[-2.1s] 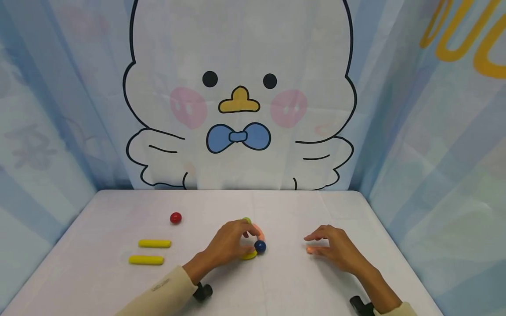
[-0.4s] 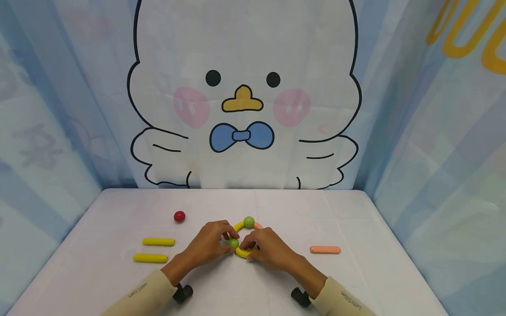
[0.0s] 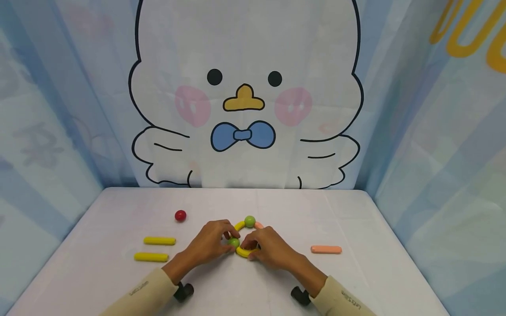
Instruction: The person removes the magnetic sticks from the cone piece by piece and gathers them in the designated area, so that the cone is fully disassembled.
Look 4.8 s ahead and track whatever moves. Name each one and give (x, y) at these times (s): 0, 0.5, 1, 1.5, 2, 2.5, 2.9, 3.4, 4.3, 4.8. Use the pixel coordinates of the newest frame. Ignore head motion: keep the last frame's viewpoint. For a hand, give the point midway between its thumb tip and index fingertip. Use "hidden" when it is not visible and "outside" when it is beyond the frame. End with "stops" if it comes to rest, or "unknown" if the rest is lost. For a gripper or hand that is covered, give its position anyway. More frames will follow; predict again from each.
green magnetic ball: (234, 242) (233, 241) (233, 241) (229, 240) (226, 237) (223, 233) (222, 231) (223, 230) (222, 230) (220, 233)
dark blue magnetic ball: hidden (264, 243) (264, 242) (268, 242) (271, 240) (274, 238) (275, 238) hidden hidden hidden
curved yellow magnetic stick: (246, 254) (248, 257) (250, 256) (257, 260) (265, 262) (275, 262) stops
left hand: (239, 242) (238, 241) (238, 241) (234, 240) (231, 238) (228, 233) (227, 231) (229, 230) (229, 230) (226, 233)
right hand: (246, 253) (250, 245) (257, 241) (262, 242) (267, 241) (270, 240) (269, 240) (252, 228) (240, 221) (240, 221)

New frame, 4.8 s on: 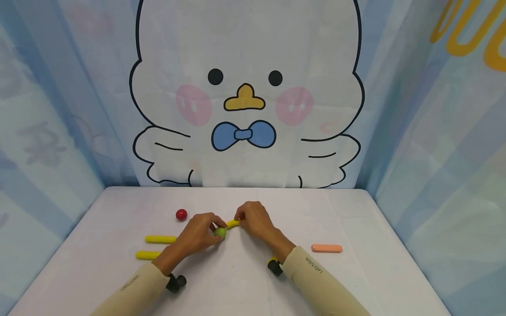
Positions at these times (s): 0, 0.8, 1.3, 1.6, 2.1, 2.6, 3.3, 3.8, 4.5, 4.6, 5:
green magnetic ball: (221, 233) (187, 215) (169, 212) (163, 214) (163, 213) (165, 213) hidden hidden (164, 213) stops
left hand: (227, 232) (193, 215) (175, 212) (169, 214) (169, 213) (171, 213) (178, 205) (207, 207) (254, 225) (259, 228) (274, 233)
right hand: (240, 220) (240, 222) (241, 222) (240, 222) (242, 223) (242, 221) (248, 220) (255, 221) (276, 238) (277, 241) (278, 246)

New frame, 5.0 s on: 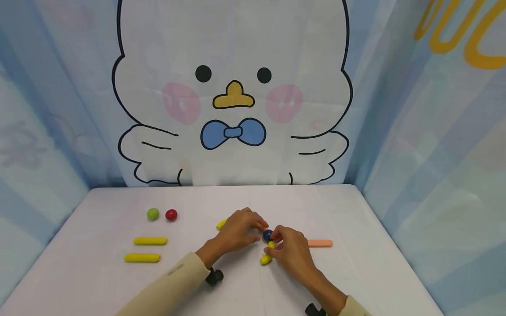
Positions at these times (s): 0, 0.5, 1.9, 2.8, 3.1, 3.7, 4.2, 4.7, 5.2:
dark blue magnetic ball: (268, 235) (268, 235) (267, 237) (259, 243) (259, 242) (259, 243) (259, 242) (256, 241) (253, 243)
curved yellow magnetic stick: (269, 255) (271, 254) (303, 262) (304, 269) (304, 269) (304, 269) (304, 269) hidden hidden
curved yellow magnetic stick: (222, 224) (224, 223) (225, 222) (229, 215) (224, 214) (223, 212) (230, 214) (233, 210) (232, 210)
left hand: (266, 231) (270, 233) (269, 237) (263, 241) (259, 231) (255, 230) (260, 241) (257, 242) (256, 243)
right hand: (269, 243) (271, 245) (301, 252) (288, 241) (277, 240) (266, 233) (263, 222) (257, 223) (256, 224)

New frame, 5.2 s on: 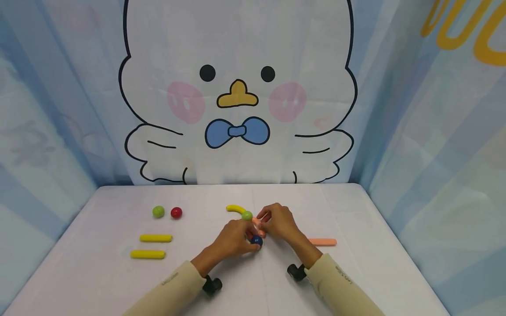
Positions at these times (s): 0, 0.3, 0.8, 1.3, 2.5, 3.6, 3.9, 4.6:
dark blue magnetic ball: (256, 241) (250, 240) (223, 230) (187, 224) (155, 225) stops
left hand: (260, 241) (253, 241) (226, 230) (190, 225) (156, 225) (202, 210) (226, 213) (245, 219)

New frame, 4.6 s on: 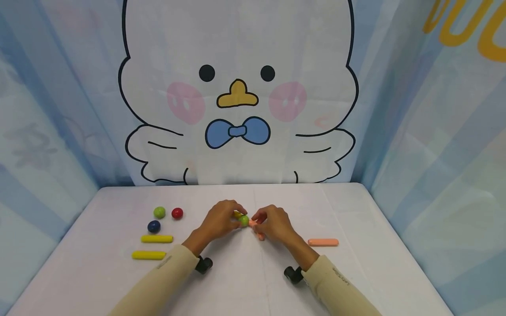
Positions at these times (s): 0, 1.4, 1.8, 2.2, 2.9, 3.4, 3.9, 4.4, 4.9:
green magnetic ball: (244, 221) (244, 222) (243, 222) (242, 223) (240, 221) (239, 221) (238, 224) (239, 227) (239, 230)
curved yellow magnetic stick: (237, 214) hidden hidden (236, 207) (242, 210) (244, 212) (246, 214) (249, 218) (248, 220)
curved peach magnetic stick: (256, 227) (282, 236) (290, 248) (293, 254) (293, 257) (293, 257) (293, 257) hidden hidden
left hand: (246, 219) (247, 221) (248, 222) (246, 223) (246, 221) (244, 221) (244, 223) (245, 227) (244, 230)
right hand: (254, 223) (278, 231) (286, 241) (289, 246) (285, 238) (265, 224) (255, 214) (251, 213) (247, 214)

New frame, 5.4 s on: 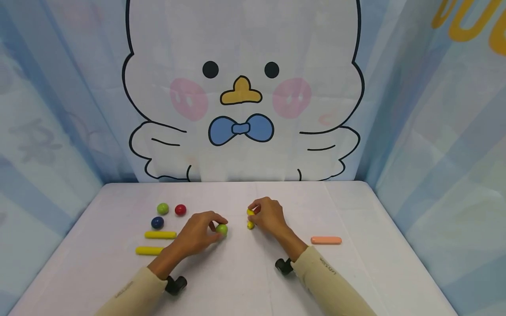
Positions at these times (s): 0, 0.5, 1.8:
green magnetic ball: (222, 230) (191, 223) (176, 222)
left hand: (227, 228) (196, 222) (182, 222)

